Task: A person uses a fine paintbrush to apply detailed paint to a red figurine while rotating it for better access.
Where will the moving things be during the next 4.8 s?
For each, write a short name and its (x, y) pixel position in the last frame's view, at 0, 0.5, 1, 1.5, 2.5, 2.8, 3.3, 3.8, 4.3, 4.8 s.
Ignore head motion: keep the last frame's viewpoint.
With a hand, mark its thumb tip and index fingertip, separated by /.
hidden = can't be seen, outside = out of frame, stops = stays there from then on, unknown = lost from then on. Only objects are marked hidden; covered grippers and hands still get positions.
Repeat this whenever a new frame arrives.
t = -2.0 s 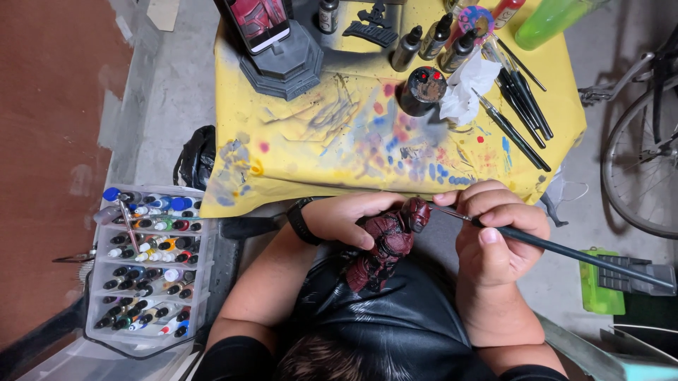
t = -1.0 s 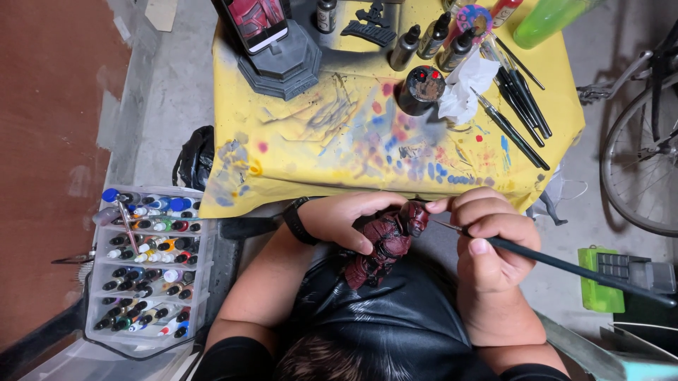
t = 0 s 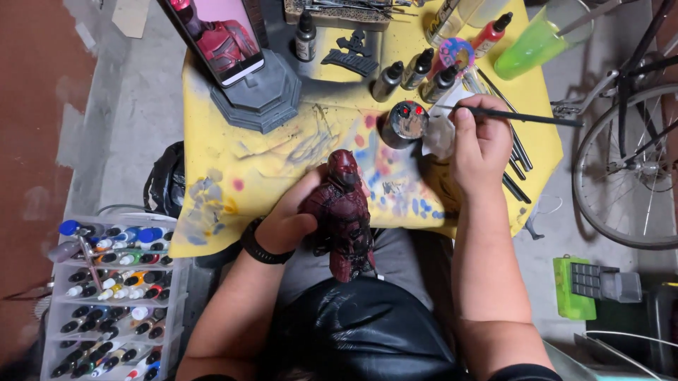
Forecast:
dark red figurine: (343, 215) (343, 205) (342, 207) (350, 253) (337, 228) (337, 228) (334, 235) (355, 296) (355, 306) (358, 297)
long dark fine-tipped paintbrush: (509, 115) (488, 119) (488, 119) (532, 211) (492, 158) (488, 152) (511, 177) (542, 343) (543, 359) (539, 368)
left hand: (311, 225)/(344, 164) (318, 217)/(343, 162) (319, 220)/(348, 162) (312, 243)/(388, 221) (303, 232)/(358, 192) (304, 233)/(360, 190) (301, 238)/(360, 194) (321, 288)/(396, 265) (328, 301)/(395, 266) (333, 291)/(397, 250)
right hand: (469, 108)/(464, 106) (446, 111)/(443, 112) (446, 111)/(445, 112) (463, 200)/(468, 188) (452, 140)/(457, 136) (452, 131)/(455, 126) (471, 156)/(475, 149) (457, 309)/(465, 299) (451, 329)/(452, 318) (433, 321)/(439, 312)

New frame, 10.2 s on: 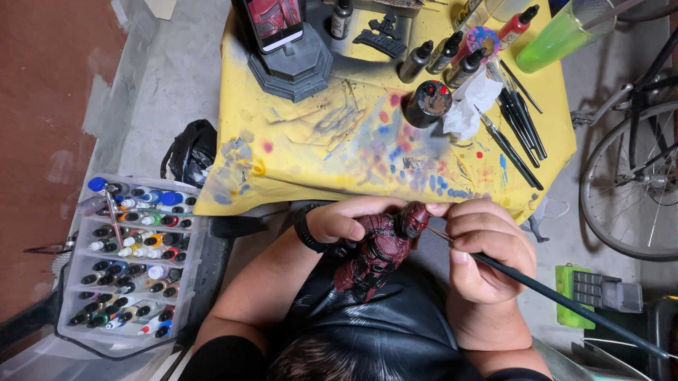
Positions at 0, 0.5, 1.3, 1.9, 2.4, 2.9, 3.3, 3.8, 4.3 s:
dark red figurine: (379, 248) (380, 248) (380, 248) (381, 249) (381, 248) (387, 242) (391, 240) (390, 236) (393, 231)
long dark fine-tipped paintbrush: (549, 292) (551, 292) (547, 291) (549, 291) (550, 290) (555, 228) (546, 212) (541, 205) (543, 201)
left hand: (364, 235)/(417, 215) (364, 235)/(416, 215) (364, 239)/(418, 217) (365, 235)/(421, 213) (366, 234)/(421, 212) (370, 241)/(430, 208) (365, 249)/(423, 201) (366, 245)/(421, 196) (381, 236)/(413, 185)
right hand: (451, 249)/(455, 245) (452, 249)/(456, 244) (449, 248)/(453, 245) (452, 247)/(455, 244) (452, 247)/(456, 243) (475, 226)/(473, 223) (474, 221)/(472, 215) (472, 214)/(473, 209) (474, 206)/(478, 202)

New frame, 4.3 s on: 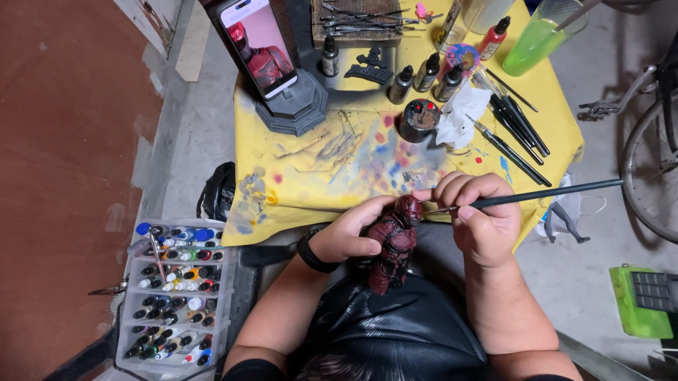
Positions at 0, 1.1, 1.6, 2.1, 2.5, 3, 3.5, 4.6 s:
long dark fine-tipped paintbrush: (522, 197) (529, 200) (529, 202) (532, 216) (533, 221) (532, 220) (532, 220) (518, 224)
left hand: (380, 247)/(408, 197) (391, 244)/(412, 201) (387, 242)/(414, 205) (382, 245)/(425, 202) (378, 263)/(414, 207) (383, 267)/(411, 206) (382, 269)/(409, 205) (364, 260)/(407, 210)
right hand: (459, 209)/(463, 205) (461, 209)/(466, 203) (460, 207)/(464, 202) (459, 220)/(464, 214) (459, 230)/(462, 223) (457, 232)/(463, 224) (457, 232)/(463, 225) (446, 232)/(450, 227)

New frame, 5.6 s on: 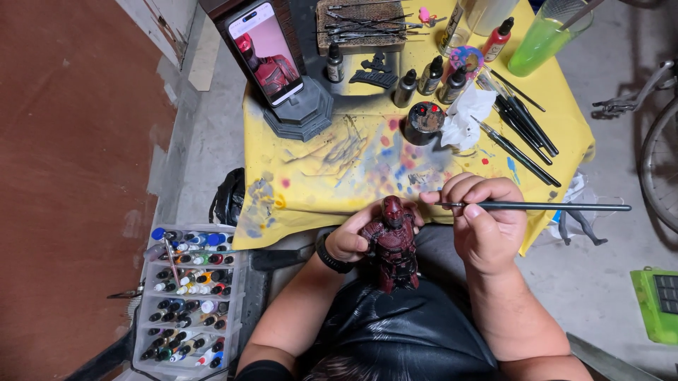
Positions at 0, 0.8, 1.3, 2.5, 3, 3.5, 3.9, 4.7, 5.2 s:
dark red figurine: (393, 242) (400, 224) (393, 189) (386, 165) (386, 166) (388, 166) (413, 148) (417, 158) (414, 161)
long dark fine-tipped paintbrush: (530, 205) (557, 183) (515, 98) (506, 100) (505, 101) (520, 108) (470, 203) (466, 246) (468, 254)
left hand: (370, 248)/(414, 199) (373, 250)/(396, 179) (372, 223)/(377, 153) (376, 199)/(376, 141) (377, 199)/(378, 141) (381, 197)/(372, 138) (420, 181)/(387, 130) (427, 197)/(386, 144) (426, 203)/(382, 148)
right hand: (468, 207)/(472, 202) (497, 168)/(499, 162) (472, 98)/(469, 97) (464, 102)/(462, 102) (463, 102)/(461, 103) (484, 103)/(489, 104) (428, 191)/(435, 186) (418, 214)/(426, 210) (418, 220)/(426, 215)

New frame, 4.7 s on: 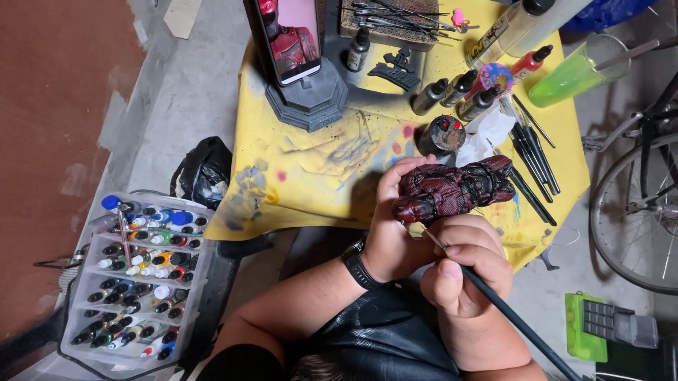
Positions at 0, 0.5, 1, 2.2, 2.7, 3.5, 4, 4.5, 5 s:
long dark fine-tipped paintbrush: (503, 308) (503, 316) (485, 327) (487, 332) (481, 330) stops
left hand: (457, 236)/(417, 166) (456, 244)/(414, 170) (451, 243)/(417, 174) (449, 238)/(411, 181) (444, 229)/(409, 180) (454, 233)/(408, 177) stops
right hand: (451, 259)/(458, 255) (449, 265)/(455, 258) (441, 286)/(449, 277) (455, 296)/(461, 286) (440, 286)/(450, 282) (437, 282)/(442, 273) stops

